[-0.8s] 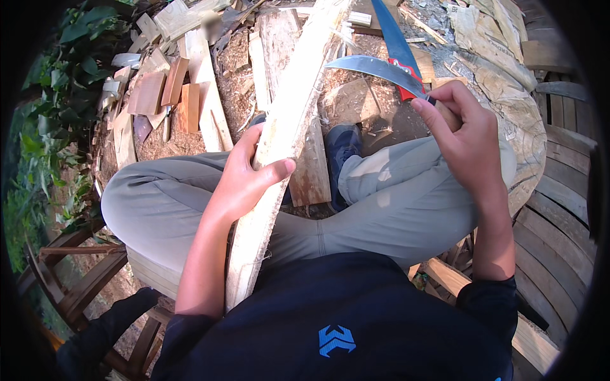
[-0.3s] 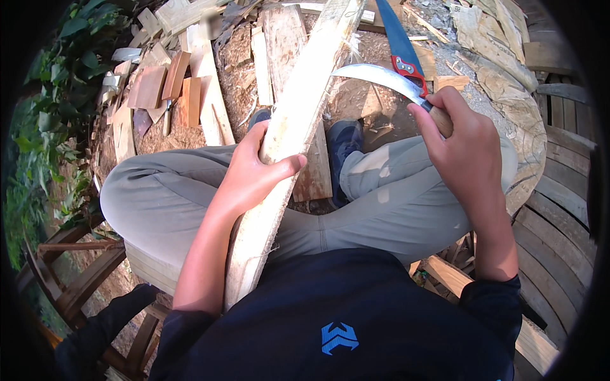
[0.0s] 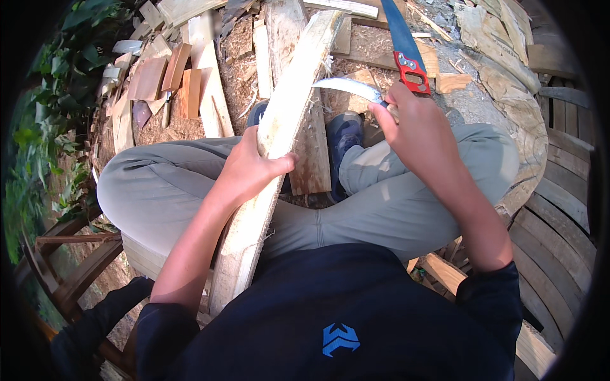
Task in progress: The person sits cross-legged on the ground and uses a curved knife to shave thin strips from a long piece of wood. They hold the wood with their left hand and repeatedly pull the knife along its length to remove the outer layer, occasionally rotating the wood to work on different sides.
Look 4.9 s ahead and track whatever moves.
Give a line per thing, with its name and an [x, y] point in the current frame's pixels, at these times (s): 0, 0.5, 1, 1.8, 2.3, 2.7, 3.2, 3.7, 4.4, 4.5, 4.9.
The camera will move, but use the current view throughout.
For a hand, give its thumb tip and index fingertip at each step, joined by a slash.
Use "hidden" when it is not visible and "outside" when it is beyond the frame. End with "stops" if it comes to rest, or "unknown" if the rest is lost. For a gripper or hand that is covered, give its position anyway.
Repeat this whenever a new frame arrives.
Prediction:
long pale wooden plank: [277, 145] [262, 149] [255, 145] [279, 151] [277, 151] [258, 138] stops
curved knife with wooden handle: [364, 90] [339, 91] [320, 87] [357, 50] [358, 43] [360, 56] [357, 57] [359, 53] [357, 55] [359, 51] [355, 56]
left hand: [294, 158]/[263, 136] [281, 151]/[251, 137] [275, 146]/[248, 132] [298, 162]/[266, 136] [293, 161]/[264, 131] [278, 149]/[252, 122] stops
right hand: [378, 106]/[397, 106] [353, 99]/[368, 97] [333, 97]/[347, 95] [366, 63]/[386, 65] [377, 57]/[400, 77] [376, 66]/[399, 73] [374, 68]/[394, 77] [376, 64]/[398, 77] [374, 65]/[395, 77] stops

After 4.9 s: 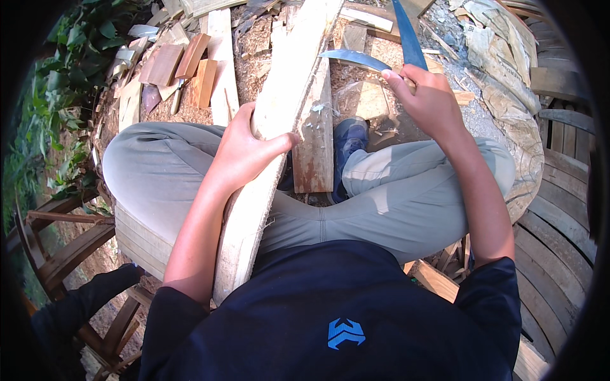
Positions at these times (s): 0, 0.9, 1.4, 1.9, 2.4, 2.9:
long pale wooden plank: [272, 128] [272, 144] [269, 137] [271, 134] [279, 143] [278, 149]
curved knife with wooden handle: [373, 63] [337, 107] [328, 85] [369, 60] [330, 80] [324, 91]
left hand: [294, 137]/[267, 110] [288, 158]/[250, 133] [284, 150]/[251, 132] [293, 149]/[262, 123] [295, 159]/[264, 127] [290, 167]/[257, 132]
right hand: [388, 73]/[404, 85] [349, 112]/[360, 129] [330, 94]/[333, 115] [372, 60]/[364, 81] [345, 82]/[354, 103] [335, 100]/[346, 112]

